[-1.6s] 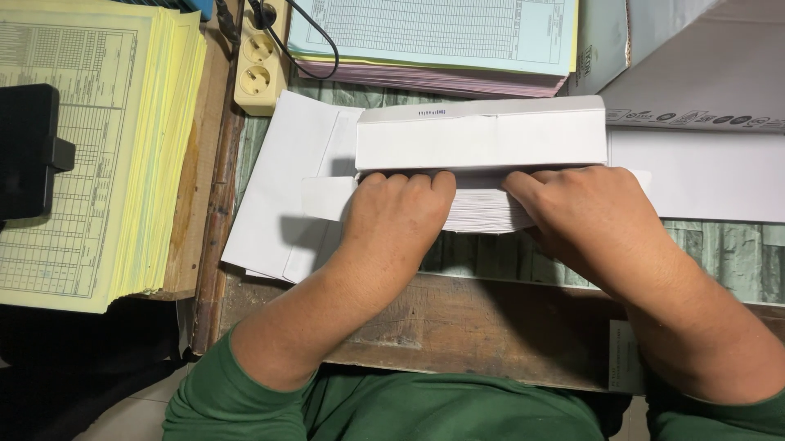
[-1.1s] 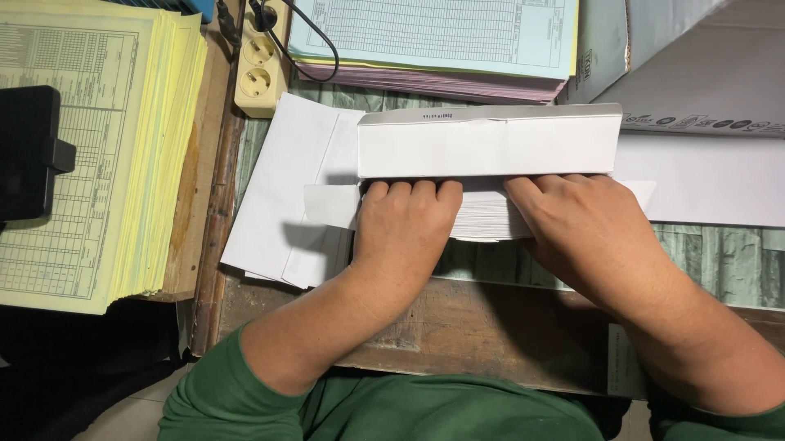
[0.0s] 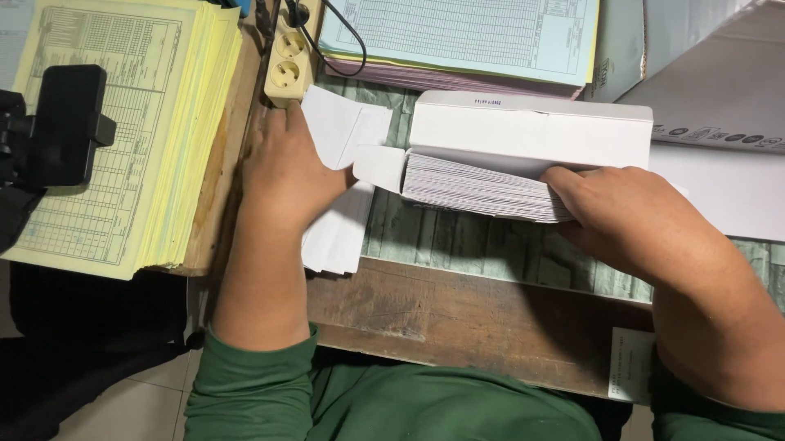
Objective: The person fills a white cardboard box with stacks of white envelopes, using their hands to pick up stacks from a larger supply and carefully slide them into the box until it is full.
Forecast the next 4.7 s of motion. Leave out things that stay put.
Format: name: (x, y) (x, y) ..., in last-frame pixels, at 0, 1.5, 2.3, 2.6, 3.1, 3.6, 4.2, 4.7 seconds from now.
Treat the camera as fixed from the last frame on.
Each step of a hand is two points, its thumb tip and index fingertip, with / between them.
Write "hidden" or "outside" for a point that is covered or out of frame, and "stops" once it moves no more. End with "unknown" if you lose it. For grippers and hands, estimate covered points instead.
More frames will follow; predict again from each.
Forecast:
white cardboard envelope box: (521, 163) (523, 164) (548, 194) (568, 195) stops
small stack of white envelopes: (329, 178) (262, 102) (459, 86) (466, 70) (493, 70) (551, 66) (670, 48) (688, 83)
left hand: (370, 162)/(293, 102) (255, 140)/(275, 24) (413, 112)/(369, 57) (422, 89)/(384, 47) (452, 99)/(411, 73) (534, 101)/(469, 69) (579, 122)/(553, 35) (578, 127)/(562, 33)
right hand: (576, 226)/(578, 208) (558, 240)/(574, 196) (612, 189)/(598, 194) (639, 194)/(596, 177) (595, 188)/(594, 123) (617, 159)/(641, 124) (623, 146)/(666, 115) (655, 138)/(731, 58)

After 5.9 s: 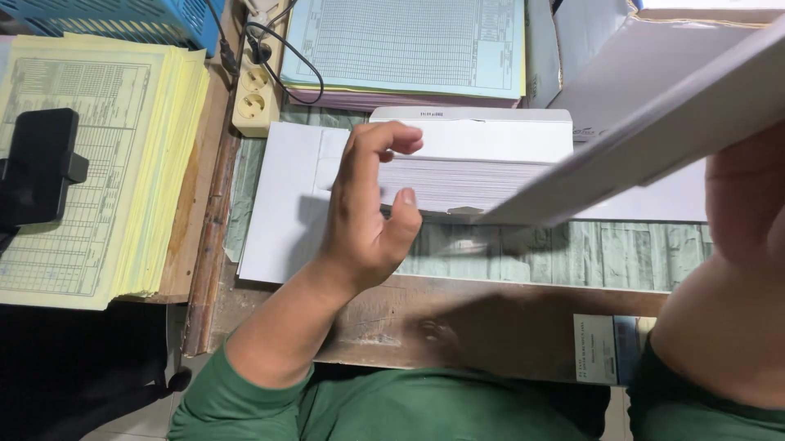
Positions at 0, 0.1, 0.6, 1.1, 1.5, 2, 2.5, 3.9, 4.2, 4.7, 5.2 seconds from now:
small stack of white envelopes: (656, 141) (653, 173) (505, 247) (535, 236) (676, 213) (673, 100) (554, 82) (454, 162) (461, 163) (471, 160) (472, 161)
left hand: (410, 192)/(414, 141) (390, 211)/(398, 171) (452, 254)/(435, 202) (449, 253)/(444, 211) (458, 230)/(431, 162) (449, 233)/(433, 180) (448, 218)/(434, 188) (424, 224)/(426, 183) (449, 235)/(425, 181) (452, 236)/(428, 178) (463, 219)/(433, 172)
right hand: outside (778, 160)/(778, 152) (513, 262)/(540, 238) (527, 254)/(545, 225) (769, 224)/(761, 177) (722, 97)/(744, 50) (605, 96)/(624, 39) (481, 173)/(460, 158) (493, 172)/(453, 137) (564, 158)/(570, 146) (560, 166)/(555, 162)

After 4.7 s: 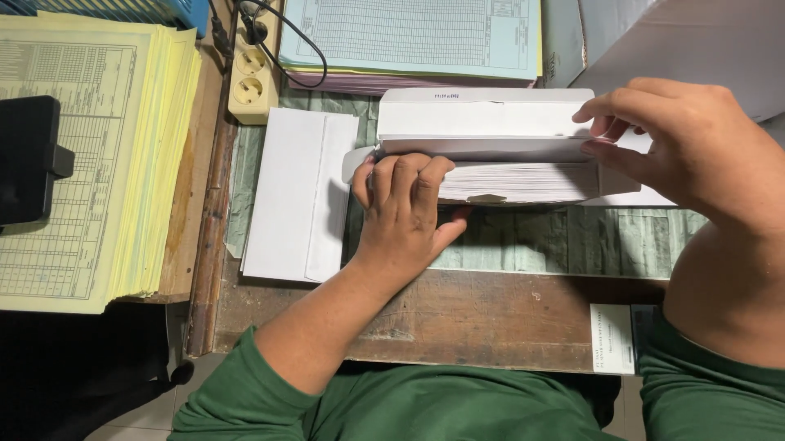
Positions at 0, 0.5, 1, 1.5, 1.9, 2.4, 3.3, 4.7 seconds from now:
left hand: (465, 228)/(443, 168) (481, 211)/(450, 161) (477, 206)/(453, 159) (483, 213)/(443, 135) (490, 219)/(435, 136) (493, 226)/(441, 134) (495, 238)/(453, 138) (322, 152)/(255, 83)
right hand: (588, 144)/(596, 131) (584, 152)/(578, 148) (583, 155)/(576, 148) (581, 155)/(576, 150) (580, 154)/(578, 150) (574, 160)/(567, 142) (511, 214)/(548, 139) (588, 183)/(627, 77)

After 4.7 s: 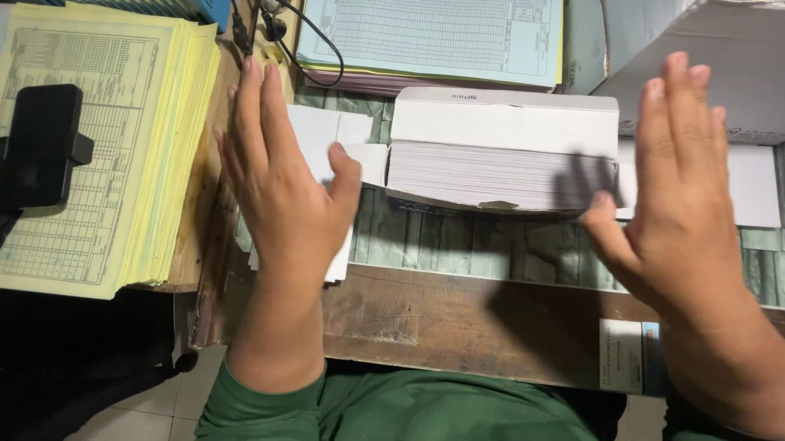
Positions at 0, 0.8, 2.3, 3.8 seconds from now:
white cardboard envelope box: (503, 152) (503, 152) (503, 152) (268, 162)
left hand: (334, 150)/(272, 79) (359, 208)/(279, 124) (381, 195)/(353, 143) (237, 259)/(159, 265)
right hand: (604, 194)/(652, 87) (589, 200)/(591, 114) (570, 244)/(623, 263) (608, 218)/(695, 141)

